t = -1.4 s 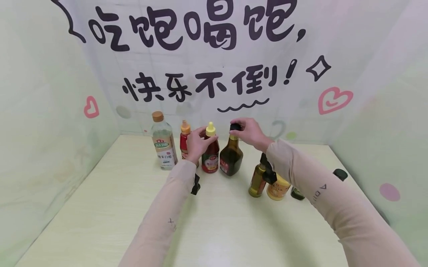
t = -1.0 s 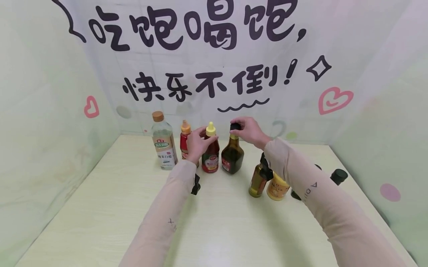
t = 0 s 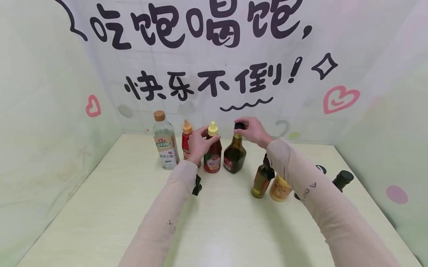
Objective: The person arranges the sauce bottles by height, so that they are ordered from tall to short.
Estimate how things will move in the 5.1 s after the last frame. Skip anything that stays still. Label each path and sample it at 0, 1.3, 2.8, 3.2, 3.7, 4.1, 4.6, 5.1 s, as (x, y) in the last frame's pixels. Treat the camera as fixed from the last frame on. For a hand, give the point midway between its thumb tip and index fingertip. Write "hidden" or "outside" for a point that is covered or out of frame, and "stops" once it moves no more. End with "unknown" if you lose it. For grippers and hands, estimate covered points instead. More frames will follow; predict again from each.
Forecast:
yellow squeeze bottle with orange cap: (281, 188) (281, 188) (281, 188) (281, 188) (281, 188) (281, 188) (289, 185) (288, 185)
left hand: (216, 130) (216, 130) (213, 131) (229, 137) (267, 158) (277, 161) (275, 166) (274, 169)
right hand: (235, 126) (236, 128) (261, 131) (272, 139) (284, 146) (287, 155) (288, 165) (287, 167)

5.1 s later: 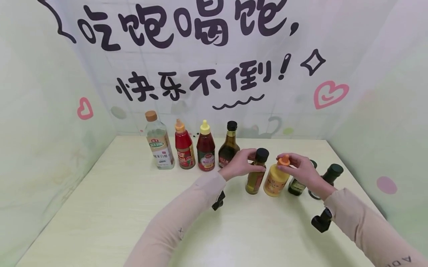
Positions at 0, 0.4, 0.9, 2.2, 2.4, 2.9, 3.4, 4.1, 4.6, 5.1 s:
slim golden oil bottle with black cap: (255, 174) (256, 174) (256, 174) (252, 158) (251, 157) (251, 155) stops
yellow squeeze bottle with orange cap: (276, 179) (277, 179) (277, 179) (276, 179) (276, 178) (277, 179) (276, 179) (276, 178) (276, 174) (276, 161)
left hand: (266, 165) (267, 165) (267, 164) (262, 145) (260, 143) (259, 143) (259, 143) stops
right hand: (279, 162) (279, 162) (279, 162) (279, 163) (279, 162) (279, 163) (279, 163) (279, 162) (280, 156) (281, 141)

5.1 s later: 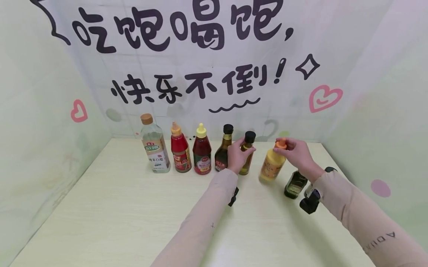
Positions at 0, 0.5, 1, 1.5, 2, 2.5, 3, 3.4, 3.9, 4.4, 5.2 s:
yellow squeeze bottle with orange cap: (272, 165) (269, 160) (267, 160) stops
left hand: (254, 143) (254, 144) (253, 143) (253, 143) (254, 144) (253, 143) (252, 143) (249, 142) (247, 143) (252, 143) (291, 161)
right hand: (277, 145) (273, 141) (269, 142) (269, 142) (267, 141) (266, 141) (265, 141) (266, 142) (270, 137) (285, 130) (316, 142)

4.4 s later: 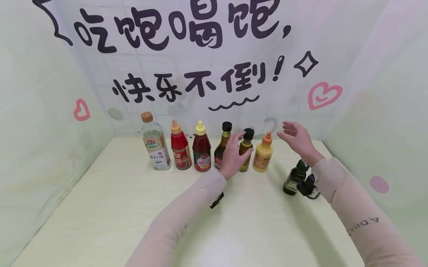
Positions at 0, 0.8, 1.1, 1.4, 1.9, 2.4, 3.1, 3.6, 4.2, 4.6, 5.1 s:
small square dark green olive oil bottle: (294, 179) (294, 179) (294, 179) (294, 179) (300, 177) (300, 175) (300, 175) (299, 175) (295, 177) (293, 172) (289, 162)
small round dark green bottle with white label: (315, 188) (315, 188) (315, 188) (315, 188) (324, 178) (320, 179) (322, 177) (320, 178) (322, 177) stops
left hand: (250, 140) (288, 157) (301, 163) (310, 165) (314, 166) (311, 167) (310, 167) (308, 167) (303, 166) (300, 161) (296, 152)
right hand: (283, 127) (314, 138) (325, 146) (331, 157) (329, 166) stops

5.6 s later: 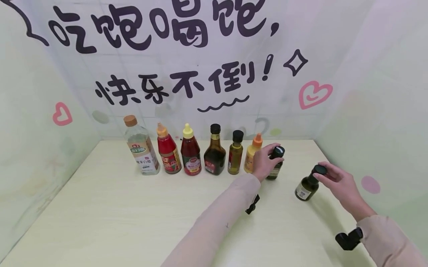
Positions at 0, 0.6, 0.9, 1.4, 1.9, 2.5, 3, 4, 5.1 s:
small round dark green bottle with white label: (308, 185) (308, 186) (307, 185) (307, 185) (307, 186) (308, 186) (304, 183) (296, 170) (291, 166)
right hand: (318, 170) (318, 170) (318, 170) (318, 170) (321, 170) (323, 171) (316, 167) (307, 152) (299, 148)

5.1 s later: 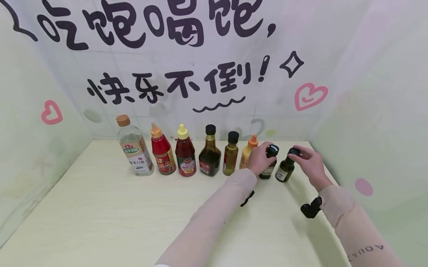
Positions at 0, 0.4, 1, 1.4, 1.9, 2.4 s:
left hand: (277, 151) (276, 151) (273, 152) (266, 160) (243, 161) (213, 160)

